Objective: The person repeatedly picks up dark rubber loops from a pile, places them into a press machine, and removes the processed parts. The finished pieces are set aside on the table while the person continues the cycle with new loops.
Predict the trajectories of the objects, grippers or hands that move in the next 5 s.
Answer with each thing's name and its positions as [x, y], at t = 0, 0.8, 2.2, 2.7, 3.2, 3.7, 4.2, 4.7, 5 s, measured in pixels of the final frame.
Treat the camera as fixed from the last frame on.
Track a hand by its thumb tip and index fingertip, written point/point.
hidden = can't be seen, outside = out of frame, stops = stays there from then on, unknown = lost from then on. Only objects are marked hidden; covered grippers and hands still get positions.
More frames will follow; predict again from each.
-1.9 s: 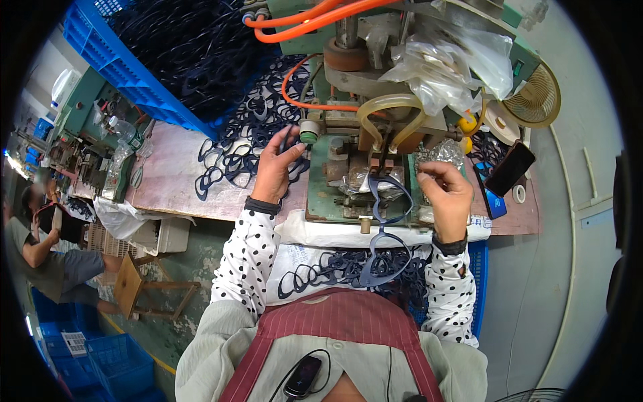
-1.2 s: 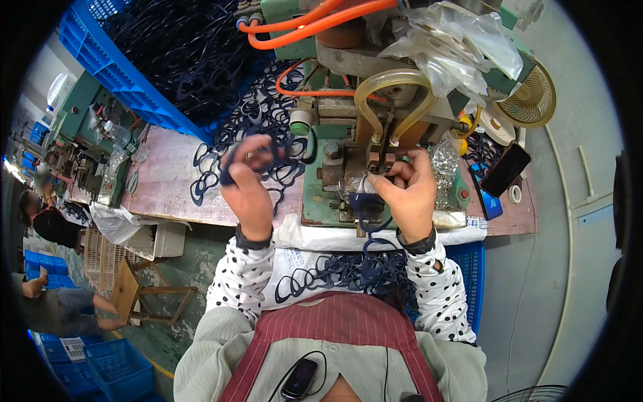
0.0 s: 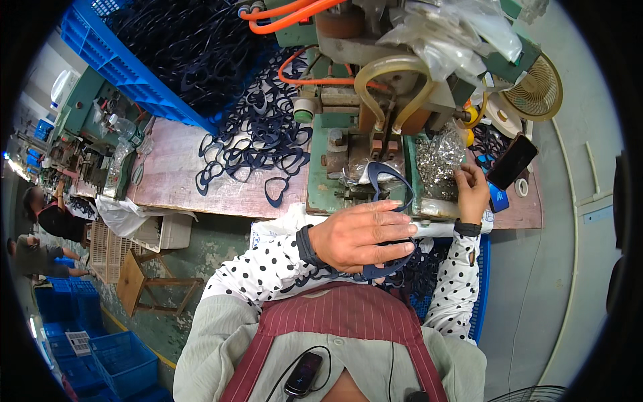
navy heart-shaped glasses frame: hidden hidden [357, 214] [366, 219] [389, 221] stops
navy heart-shaped glasses frame: hidden hidden hidden hidden hidden hidden hidden [323, 195] [379, 220]
left hand: [386, 271]/[407, 248] [276, 152]/[267, 136] [360, 215]/[366, 194] [369, 221]/[378, 199] [389, 237]/[404, 217] [356, 223]/[368, 210] [282, 140]/[284, 138] [341, 196]/[341, 187] [392, 236]/[403, 214]
right hand: [458, 171]/[463, 166] [454, 172]/[454, 170] [379, 166]/[402, 139] [384, 161]/[406, 138] [452, 180]/[458, 175] [453, 174]/[454, 173] [451, 175]/[452, 170] [420, 168]/[421, 156] [390, 171]/[407, 148]

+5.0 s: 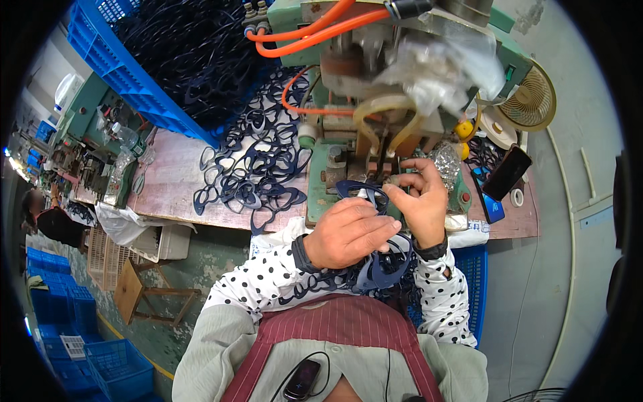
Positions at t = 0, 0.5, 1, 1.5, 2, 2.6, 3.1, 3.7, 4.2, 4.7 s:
navy heart-shaped glasses frame: [375, 233] [383, 233] [382, 235] [389, 230] [389, 230] [389, 230] hidden hidden hidden hidden
navy heart-shaped glasses frame: hidden hidden hidden hidden [250, 182] [372, 233] [382, 233] [387, 233] stops
left hand: [387, 248]/[397, 228] [384, 251]/[402, 236] [385, 245]/[403, 231] [284, 196]/[291, 181] [254, 171]/[257, 164] [378, 241]/[394, 227] [378, 244]/[402, 236] [380, 245]/[401, 235] [258, 171]/[255, 160] [223, 143]/[220, 120]
right hand: [386, 186]/[402, 164] [412, 174]/[427, 151] [438, 199]/[445, 195] [435, 191]/[441, 188] [441, 189]/[442, 181] [383, 184]/[396, 163] [423, 172]/[438, 153] [437, 191]/[440, 190] [445, 188]/[447, 184] [443, 184]/[444, 178]

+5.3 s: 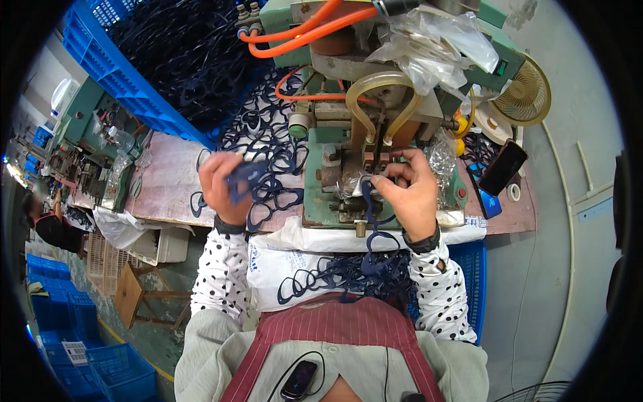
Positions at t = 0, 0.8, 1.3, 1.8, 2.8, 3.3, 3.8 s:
navy heart-shaped glasses frame: [241, 179] [375, 230] [378, 232] [376, 232] [376, 232] [356, 240] hidden
navy heart-shaped glasses frame: [244, 181] [378, 259] [383, 259] [379, 258] [378, 249] [351, 230] [374, 235]
left hand: [241, 167]/[238, 155] [375, 239]/[392, 225] [373, 239]/[394, 224] [366, 263]/[367, 237] [373, 255]/[370, 246] [358, 257]/[352, 242] [375, 247]/[393, 233]
right hand: [375, 177]/[390, 156] [442, 176]/[451, 164] [433, 190]/[441, 183] [440, 180]/[441, 180] [402, 184]/[401, 171] [369, 175]/[390, 151] [441, 172]/[451, 158]

